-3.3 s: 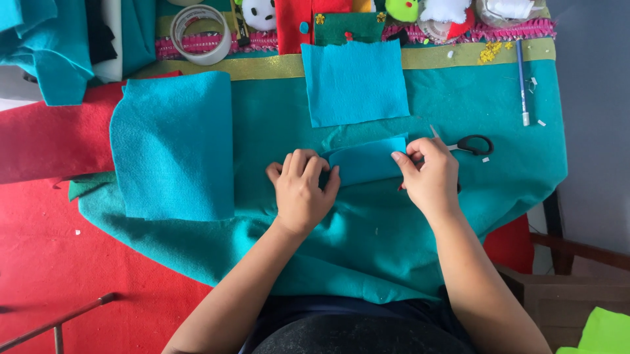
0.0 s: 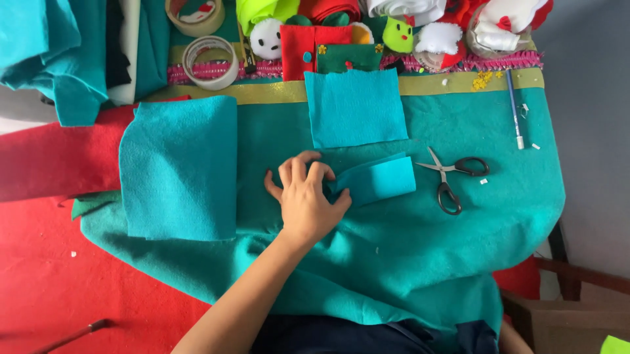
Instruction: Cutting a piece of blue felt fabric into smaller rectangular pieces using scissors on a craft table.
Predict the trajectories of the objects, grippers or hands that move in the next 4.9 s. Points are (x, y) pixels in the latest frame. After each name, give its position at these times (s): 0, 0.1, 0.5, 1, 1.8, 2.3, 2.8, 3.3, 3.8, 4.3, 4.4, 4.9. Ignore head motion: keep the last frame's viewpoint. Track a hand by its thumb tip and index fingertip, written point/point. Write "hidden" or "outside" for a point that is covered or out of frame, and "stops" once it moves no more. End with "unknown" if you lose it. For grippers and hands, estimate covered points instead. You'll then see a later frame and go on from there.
small folded blue felt piece: (374, 181) (375, 180) (376, 186) (364, 176) (364, 175) (367, 177) (360, 177) (359, 178) (356, 177) (358, 177) (356, 176) (362, 176)
left hand: (345, 192)/(329, 182) (344, 192)/(330, 187) (342, 187)/(342, 177) (340, 178)/(346, 159) (341, 174)/(342, 161) (332, 172)/(338, 178) (381, 208)/(393, 182) (381, 216)/(389, 180) (381, 222)/(386, 176) (379, 222)/(383, 174) (379, 222)/(383, 174) (387, 211)/(382, 173)

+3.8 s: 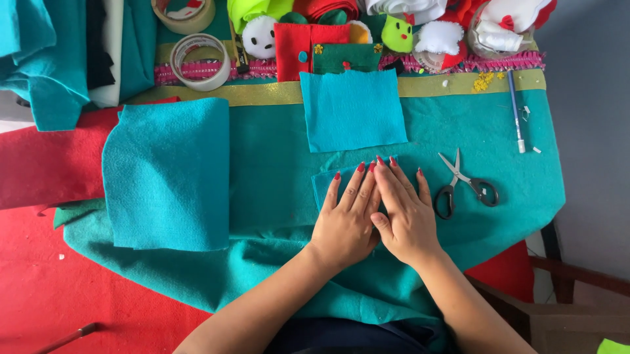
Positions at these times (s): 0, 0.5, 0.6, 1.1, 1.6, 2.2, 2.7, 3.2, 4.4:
small folded blue felt piece: (354, 181) (356, 180) (355, 179) (361, 180) (376, 182) (386, 191) (384, 191) (377, 192) (374, 196)
black-handled scissors: (463, 183) (463, 183) (463, 183) (463, 183) (456, 191) (470, 192) (468, 193) (433, 230) (427, 223)
left hand: (380, 226)/(385, 180) (378, 226)/(383, 177) (378, 227)/(383, 177) (387, 216)/(382, 177) (383, 190)/(369, 164) (392, 199)/(399, 181) (394, 199)/(396, 182) (392, 196)/(395, 181) (409, 194)/(373, 180)
right hand: (370, 214)/(375, 168) (384, 199)/(383, 185) (384, 199)/(383, 184) (446, 193)/(471, 169) (460, 219)/(478, 196) (421, 216)/(450, 200) (419, 203)/(451, 190) (412, 253)/(419, 233) (409, 248)/(413, 235)

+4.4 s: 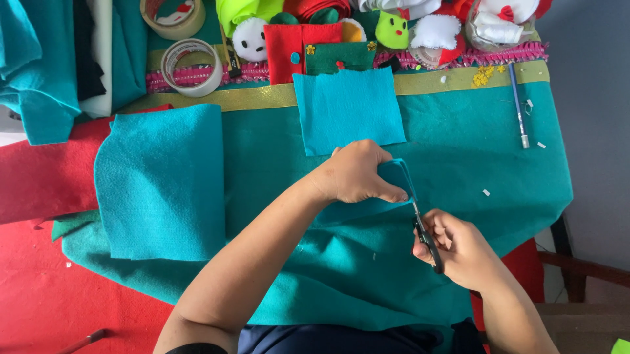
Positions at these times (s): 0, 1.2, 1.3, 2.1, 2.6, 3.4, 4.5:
left hand: (409, 197)/(371, 183) (414, 199)/(390, 171) (411, 197)/(374, 176) stops
right hand: (411, 251)/(415, 237) (414, 251)/(427, 244) (414, 249)/(426, 243) (416, 245)/(435, 245) (424, 247)/(420, 239) (422, 244)/(416, 243) (423, 241)/(407, 230)

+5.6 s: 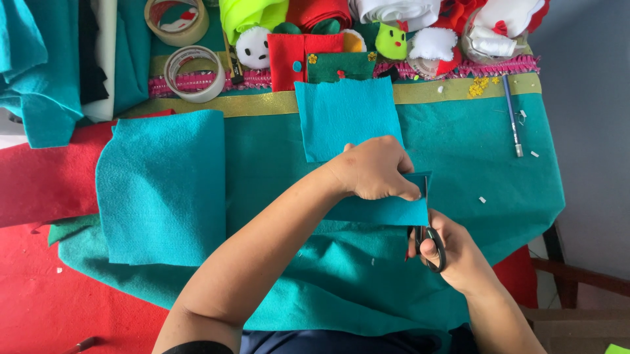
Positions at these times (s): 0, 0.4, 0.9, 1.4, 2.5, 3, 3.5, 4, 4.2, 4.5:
small folded blue felt piece: (380, 206) (382, 206) (392, 207) (394, 207) (357, 167) (360, 166) (361, 164) (382, 167) (377, 164) (375, 162)
black-handled scissors: (426, 232) (429, 230) (433, 222) (435, 217) (455, 137) stops
thin blue felt strip: hidden hidden hidden hidden (412, 177) (439, 165) (527, 117) (529, 128) stops
left hand: (415, 194)/(385, 171) (418, 195)/(390, 172) (425, 183)/(396, 180) (425, 181)/(410, 193) (390, 150)/(382, 150) (393, 152)/(391, 134) (380, 149)/(391, 129) (384, 155)/(393, 123) (369, 161)/(367, 119) (364, 161)/(353, 125)
right hand: (426, 244)/(401, 220) (429, 240)/(401, 220) (438, 233)/(403, 220) (430, 225)/(410, 223) (451, 160)/(473, 143) (450, 175)/(451, 165) (527, 125)/(532, 117) (397, 149)/(398, 148) (399, 154)/(403, 146) (394, 152)/(400, 147)

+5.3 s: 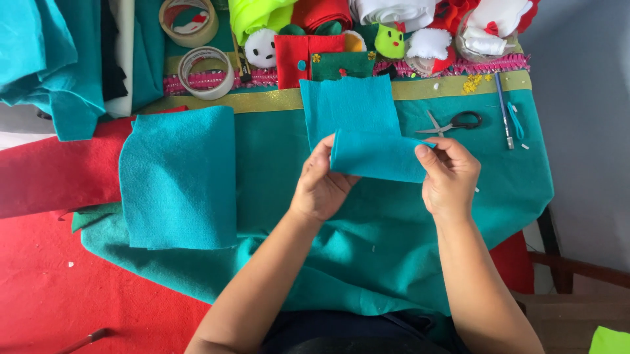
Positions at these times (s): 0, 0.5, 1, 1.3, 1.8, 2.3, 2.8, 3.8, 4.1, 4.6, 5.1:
small folded blue felt piece: (379, 156) (348, 134) (328, 112) (327, 119) (343, 126) (347, 127) (346, 132) (351, 128) (351, 128) (332, 126) (340, 151)
black-handled scissors: (445, 129) (445, 129) (446, 147) (445, 157) (421, 205) (424, 211) (425, 214) (432, 215) (443, 207) (431, 173) (418, 177)
left hand: (326, 158)/(343, 140) (349, 135)/(330, 115) (362, 155)/(337, 107) (368, 158)/(356, 131) (394, 176)/(373, 135) (402, 180)/(381, 141) (405, 181)/(380, 143) (405, 183)/(386, 142) (405, 182)/(385, 141) (359, 157)/(355, 133) (327, 171)/(337, 137)
right hand: (417, 146)/(423, 143) (431, 143)/(441, 136) (448, 167)/(466, 144) (447, 178)/(450, 164) (430, 226)/(417, 235) (429, 234)/(427, 241) (429, 235)/(448, 244) (430, 239)/(442, 237) (439, 227)/(448, 231) (440, 187)/(451, 167) (424, 184)/(436, 177)

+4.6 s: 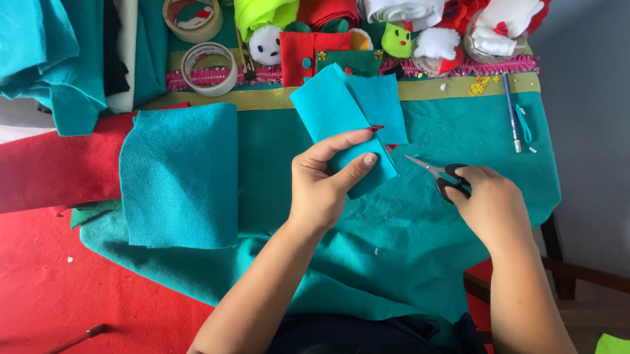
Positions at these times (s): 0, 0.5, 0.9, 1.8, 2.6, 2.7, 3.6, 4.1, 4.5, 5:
small folded blue felt piece: (342, 126) (349, 151) (346, 165) (381, 158) (390, 188) (390, 189) (392, 178) (366, 173) (365, 173) (375, 182)
black-handled scissors: (440, 175) (427, 179) (425, 183) (425, 183) (425, 183) (425, 183) (428, 185) (429, 186) (422, 188) (414, 208)
left hand: (369, 158)/(365, 133) (335, 172)/(346, 137) (333, 194)/(356, 136) (388, 183)/(382, 135) (377, 167)/(368, 154) (376, 167)/(368, 160) (377, 175)/(317, 137) (368, 173)/(360, 160) (370, 164)/(324, 122) (388, 174)/(350, 130)
right hand: (448, 189)/(458, 169) (431, 187)/(444, 180) (409, 157)/(409, 156) (547, 116)/(549, 111) (399, 189)/(415, 198) (398, 193)/(413, 196) (465, 188)/(440, 181) (433, 205)/(450, 185) (422, 211)/(425, 196) (403, 225)/(410, 215)

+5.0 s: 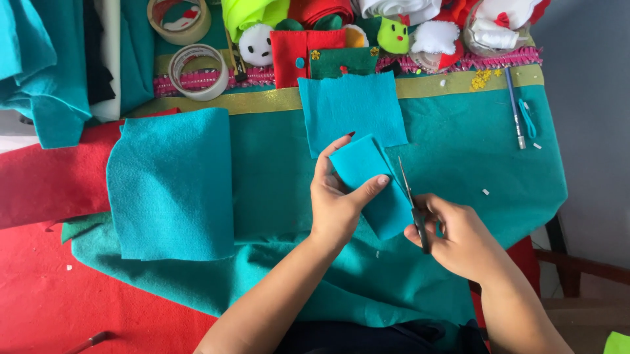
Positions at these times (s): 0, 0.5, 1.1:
left hand: (387, 177)/(346, 132) (391, 183)/(352, 141) (394, 187)/(359, 149)
right hand: (404, 228)/(410, 218) (407, 239)/(419, 234) (408, 237)/(427, 241)

